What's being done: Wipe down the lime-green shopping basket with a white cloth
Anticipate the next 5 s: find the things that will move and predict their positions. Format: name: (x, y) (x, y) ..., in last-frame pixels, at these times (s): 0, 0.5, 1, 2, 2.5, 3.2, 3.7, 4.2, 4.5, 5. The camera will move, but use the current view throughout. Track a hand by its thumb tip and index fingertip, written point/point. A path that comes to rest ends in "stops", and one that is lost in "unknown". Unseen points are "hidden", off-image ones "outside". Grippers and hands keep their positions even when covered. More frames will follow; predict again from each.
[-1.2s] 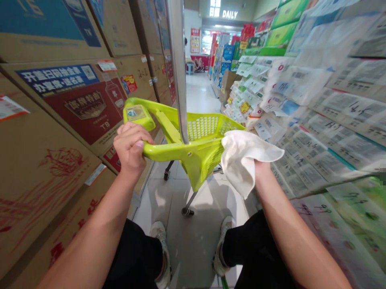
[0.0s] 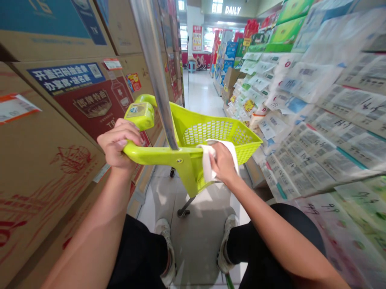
lime-green shopping cart: (198, 143) (195, 139) (195, 135) (203, 139) stops
white cloth: (212, 161) (236, 150) (229, 156) (211, 158) (214, 155) (214, 156) (217, 158) (213, 157) (207, 157) (200, 154)
left hand: (128, 140)/(140, 147) (123, 129)/(123, 112) (189, 140)/(188, 133) (197, 146)/(198, 146) (188, 141)/(187, 142) (191, 149)/(194, 135) (194, 148)/(192, 141) (188, 145)/(193, 140) (182, 146)/(189, 139) (187, 147)/(196, 136)
right hand: (210, 153)/(207, 150) (232, 142)/(232, 143) (233, 143)/(233, 148) (213, 151)/(215, 150) (240, 142)/(237, 142) (219, 153)/(221, 148) (200, 148)/(204, 147) (205, 152)/(217, 151) (200, 154)/(208, 150) (193, 152)/(204, 149)

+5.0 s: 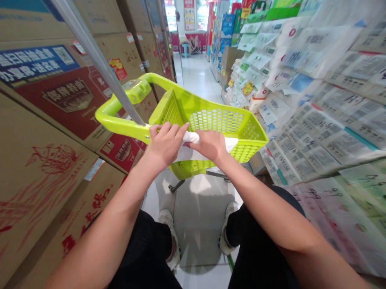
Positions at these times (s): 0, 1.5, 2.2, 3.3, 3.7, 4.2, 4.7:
lime-green shopping cart: (197, 126) (199, 126) (198, 125) (190, 127) (194, 126) (189, 130) (189, 123)
white cloth: (194, 144) (193, 145) (192, 145) hidden hidden (210, 161) (201, 160)
left hand: (177, 138)/(187, 125) (179, 137)/(186, 126) (179, 137)/(186, 128) (179, 136)/(177, 134) (182, 140)/(180, 134) (163, 123)/(156, 115) (184, 136)/(184, 133)
right hand: (185, 143)/(198, 139) (189, 142)/(192, 139) (187, 142)/(192, 139) (211, 145)/(220, 143) (203, 142)/(213, 142) (216, 164)/(220, 158) (213, 156)/(215, 157)

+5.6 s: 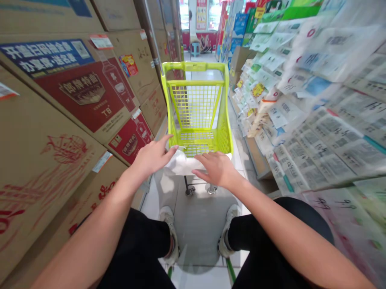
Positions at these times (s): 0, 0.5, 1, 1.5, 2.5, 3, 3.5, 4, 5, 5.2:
lime-green shopping cart: (198, 124) (198, 125) (197, 126) (204, 126) (212, 128) (213, 128) (205, 125) (207, 128) stops
white cloth: (188, 164) (188, 164) (199, 169) (219, 169) (203, 171) (199, 168) (176, 174) (169, 166) (199, 160) (219, 144)
left hand: (178, 148)/(171, 136) (183, 141)/(182, 128) (177, 145)/(181, 129) (185, 148)/(187, 131) (182, 141)/(186, 127) (181, 140)/(183, 128) (160, 142)/(154, 130) (146, 141)/(144, 132) (178, 182)/(177, 167) (168, 175)/(165, 167)
right hand: (198, 167)/(198, 157) (187, 165)/(193, 161) (195, 169)/(206, 165) (180, 170)/(190, 167) (201, 173)/(207, 170) (178, 171)/(184, 167) (181, 169)/(191, 161) (186, 155)/(183, 155) (191, 156)/(200, 156) (204, 143)/(212, 149)

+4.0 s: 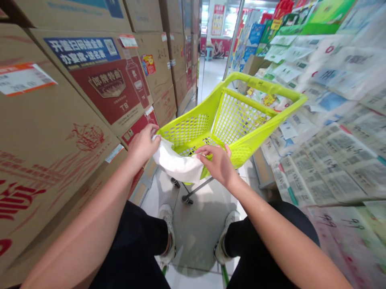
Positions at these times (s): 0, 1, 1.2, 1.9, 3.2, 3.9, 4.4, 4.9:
white cloth: (180, 165) (209, 161) (230, 148) (220, 157) (253, 146) (255, 134) (230, 143) (227, 147)
left hand: (160, 137)/(159, 130) (187, 180)/(186, 166) (177, 173)/(174, 165) (188, 173)/(184, 165) (165, 144)/(169, 143) (160, 141)/(165, 135) (163, 142)/(165, 138) (172, 144)/(176, 144)
right hand: (198, 155)/(195, 155) (202, 156)/(210, 158) (216, 146)/(223, 152) (203, 163)/(205, 162) (226, 153)/(225, 141) (243, 141)/(244, 129) (215, 158)/(218, 137) (210, 158)/(214, 138)

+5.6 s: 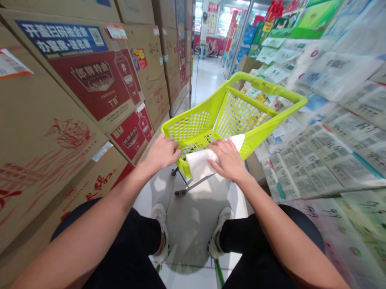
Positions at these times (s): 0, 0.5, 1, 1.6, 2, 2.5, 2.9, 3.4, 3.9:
lime-green shopping cart: (220, 130) (219, 130) (216, 135) (215, 134) (213, 120) (206, 96) (209, 107) (215, 124) (214, 108)
white cloth: (210, 159) (217, 150) (264, 138) (254, 151) (225, 156) (224, 129) (227, 132) (243, 126) (249, 122)
left hand: (180, 149)/(175, 154) (166, 142)/(169, 147) unknown
right hand: (210, 160)/(210, 147) (211, 152)/(211, 142) (267, 135)/(270, 131) (266, 148)/(262, 142) (249, 154)/(242, 137) (272, 104)/(265, 86) (262, 102)/(257, 95) (236, 116)/(229, 115) (217, 135)/(212, 123)

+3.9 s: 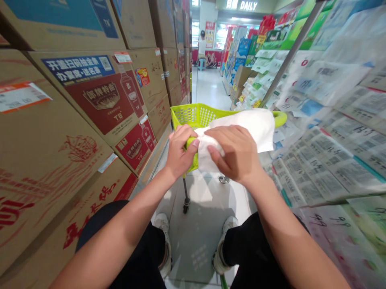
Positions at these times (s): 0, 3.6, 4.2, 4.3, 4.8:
lime-green shopping cart: (205, 122) (217, 142) (209, 139) stops
white cloth: (238, 132) hidden (243, 155) (226, 157) (243, 153)
left hand: (201, 138)/(196, 146) (185, 146)/(173, 137) (159, 144)/(152, 134) (159, 145)/(153, 135) (162, 143)/(156, 133)

